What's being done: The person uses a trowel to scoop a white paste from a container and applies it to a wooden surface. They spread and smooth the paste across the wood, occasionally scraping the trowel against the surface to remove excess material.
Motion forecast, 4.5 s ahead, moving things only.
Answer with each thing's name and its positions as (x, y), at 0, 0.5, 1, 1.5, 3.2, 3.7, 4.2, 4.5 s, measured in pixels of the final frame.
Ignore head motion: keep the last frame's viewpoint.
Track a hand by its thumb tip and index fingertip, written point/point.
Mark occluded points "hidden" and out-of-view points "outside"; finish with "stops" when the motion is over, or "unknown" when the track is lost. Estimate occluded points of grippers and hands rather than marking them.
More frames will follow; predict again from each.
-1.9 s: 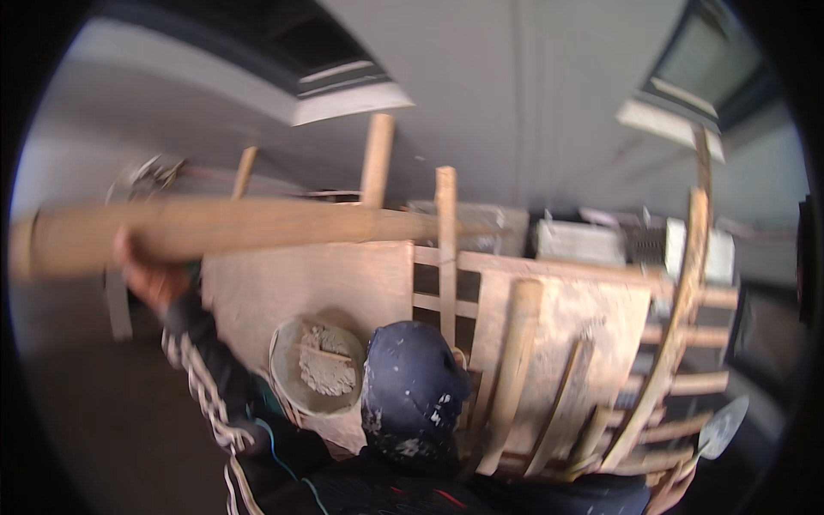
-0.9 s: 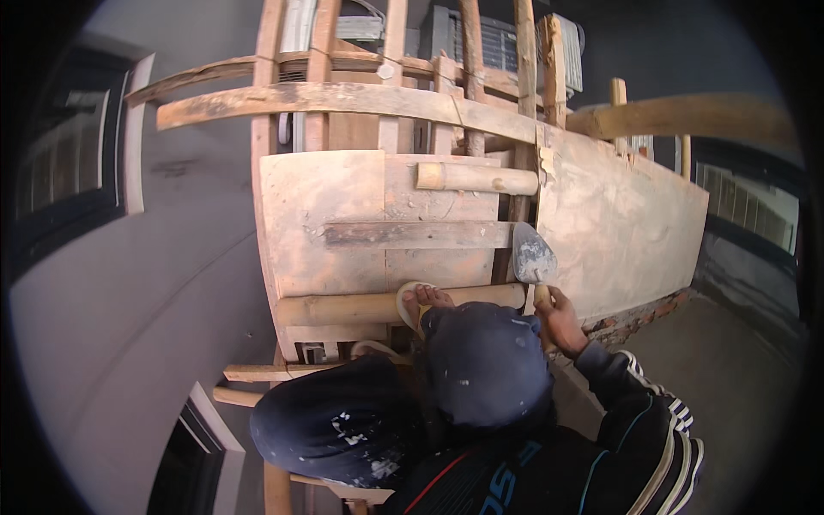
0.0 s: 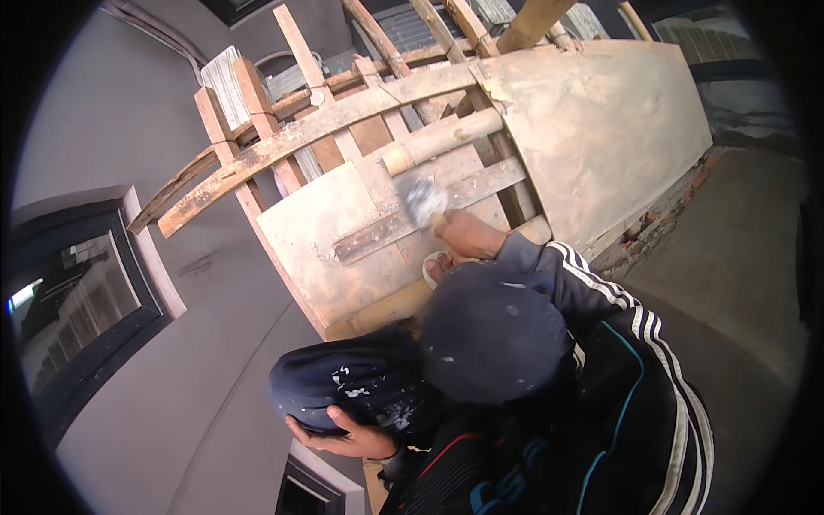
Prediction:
metal trowel with wooden handle: (427, 207) (435, 195) (484, 156) (480, 158) (410, 177) (499, 182) (466, 189) (462, 159)
left hand: (324, 410)/(290, 415) (328, 405)/(289, 416) (329, 406)/(291, 420) (339, 411)/(296, 432) (350, 411)/(303, 434) (341, 407)/(295, 425) stops
right hand: (443, 237)/(444, 231) (426, 235)/(431, 229) (524, 176)/(517, 163) (512, 173)/(507, 156) (441, 201)/(438, 183) (524, 207)/(527, 197) (479, 209)/(489, 200) (498, 178)/(501, 164)

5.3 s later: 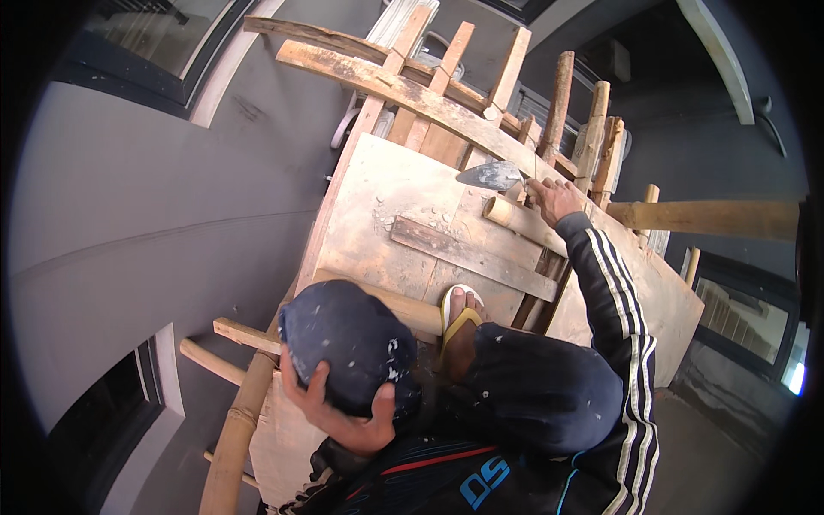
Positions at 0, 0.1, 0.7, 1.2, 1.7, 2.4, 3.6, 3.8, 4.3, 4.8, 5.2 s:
metal trowel with wooden handle: (502, 178) (495, 187) (471, 191) (539, 263) (477, 229) (478, 217) (438, 204) (452, 197) (465, 179) (365, 245) (395, 196)
left hand: (390, 386)/(317, 359) (384, 396)/(306, 375) unknown
right hand: (536, 199)/(530, 184) (527, 203)/(521, 189) (511, 222)/(505, 204) (557, 296)/(559, 279) (513, 254)/(510, 237) (510, 258)/(508, 239) (450, 258)/(455, 227) (454, 244)/(465, 218) (475, 228)/(480, 207) (399, 282)/(394, 257) (435, 227)/(428, 205)

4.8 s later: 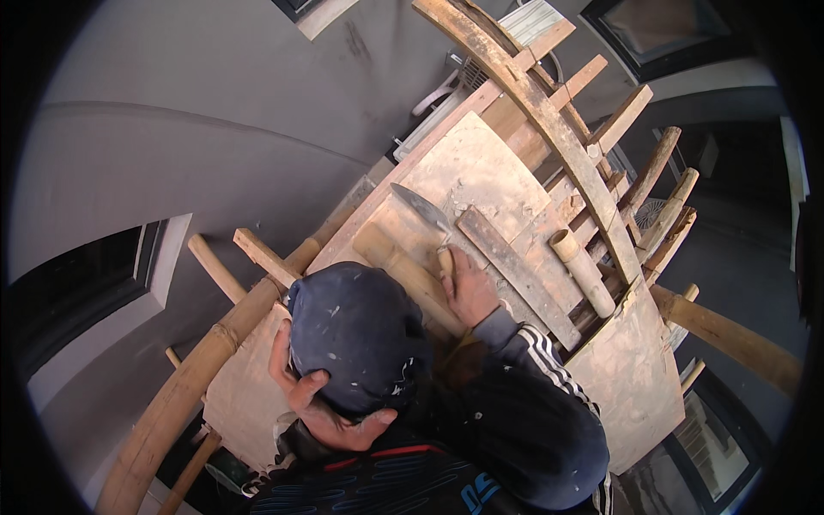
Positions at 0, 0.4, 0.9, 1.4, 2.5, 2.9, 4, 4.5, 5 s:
metal trowel with wooden handle: (430, 219) (479, 185) (522, 185) (484, 172) (524, 146) (521, 219) (546, 236) (579, 333) (581, 300)
right hand: (447, 270)/(453, 243) (505, 232)/(506, 208) (519, 231)/(530, 208) (493, 221)/(504, 200) (513, 196)/(523, 177) (533, 266)/(538, 245) (534, 288)/(548, 270) (563, 363)/(568, 357) (596, 345)/(601, 321)

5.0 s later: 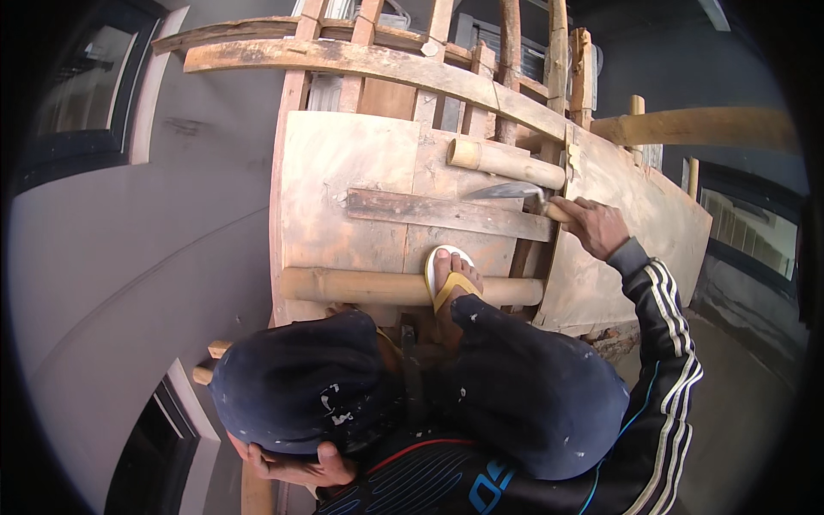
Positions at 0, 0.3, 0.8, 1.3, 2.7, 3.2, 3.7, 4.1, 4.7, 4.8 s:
metal trowel with wooden handle: (520, 193) (474, 172) (488, 177) (558, 196) (518, 182) (538, 193) (526, 203) (491, 233) (575, 292) (579, 301)
left hand: (323, 443)/(236, 439) (318, 446)/(232, 447) (312, 447)/(231, 453) (310, 447)/(230, 453) (311, 450)/(231, 455) (320, 448)/(235, 457) (312, 440)/(229, 451) (290, 434)/(217, 428) (218, 398)/(180, 394) (210, 394)/(178, 390)
right hand: (566, 226)/(555, 199) (535, 190)/(512, 171) (550, 196)/(524, 175) (603, 203)/(578, 194) (581, 208)/(556, 192) (593, 221)/(580, 202) (571, 237)/(568, 215) (543, 280)/(541, 249) (567, 340)/(584, 326) (567, 346)/(580, 335)

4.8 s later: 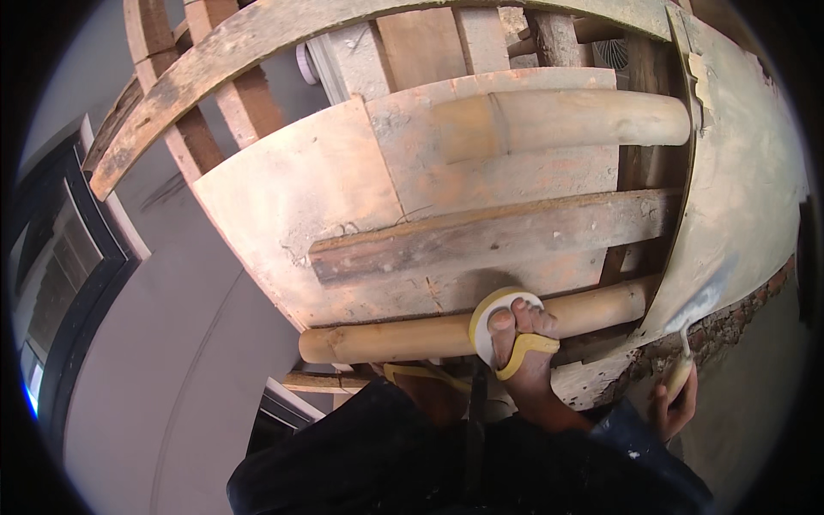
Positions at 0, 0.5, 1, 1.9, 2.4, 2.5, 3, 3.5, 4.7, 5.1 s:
metal trowel with wooden handle: (691, 309) (651, 297) (617, 273) (613, 295) (613, 292) (610, 289) (300, 361) outside outside outside
left hand: (271, 483)/(253, 472) (262, 453)/(259, 440) (365, 308)/(373, 241) (395, 177)/(406, 117) (407, 174)/(418, 121) (390, 134)/(388, 81) (375, 396)/(415, 351) outside/(214, 502) outside/(218, 503) outside/(221, 508)
right hand: (661, 387)/(684, 360) (652, 383)/(679, 349) (636, 381)/(664, 341) (621, 398)/(653, 365) (619, 396)/(649, 362) (623, 394)/(653, 360) (451, 429)/(433, 384) (503, 254)/(496, 200) (575, 243)/(566, 188) (428, 244)/(403, 193)

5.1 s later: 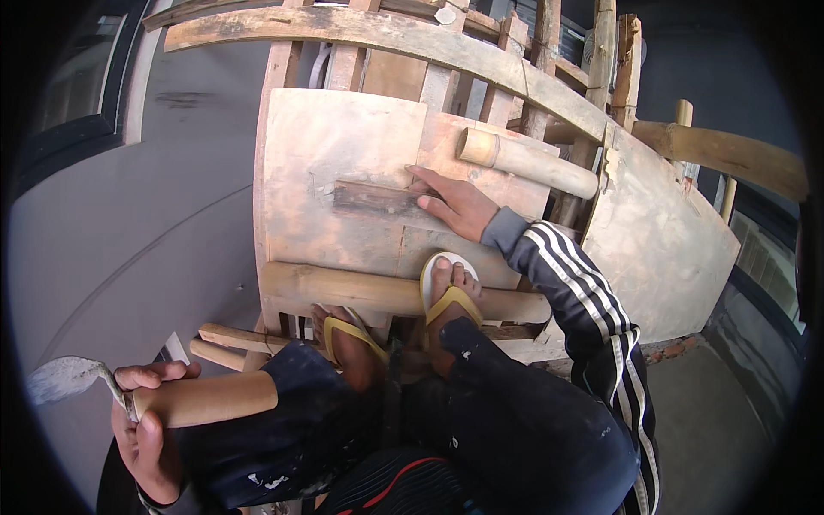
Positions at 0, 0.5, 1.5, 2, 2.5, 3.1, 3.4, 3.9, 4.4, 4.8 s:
metal trowel with wooden handle: (109, 384) (108, 385) (103, 374) (96, 360) (101, 365) (96, 430) (140, 492) (124, 366) (158, 329) (168, 315)
left hand: (143, 414)/(150, 369) (137, 414)/(144, 368) (120, 393)/(135, 350) (118, 384)/(132, 339) (120, 395)/(134, 345) (136, 479)/(135, 408) (165, 514)/(160, 461) (150, 396)/(162, 373) (190, 347)/(206, 329) (202, 334)/(217, 319)
right hand: (429, 202)/(422, 169) (500, 232)/(499, 200) (507, 226)/(531, 195) (500, 220)/(520, 193) (529, 235)/(536, 213) (385, 284)/(378, 248) (427, 278)/(434, 244) (456, 281)/(449, 248) (486, 279)/(491, 249) (493, 284)/(500, 251)

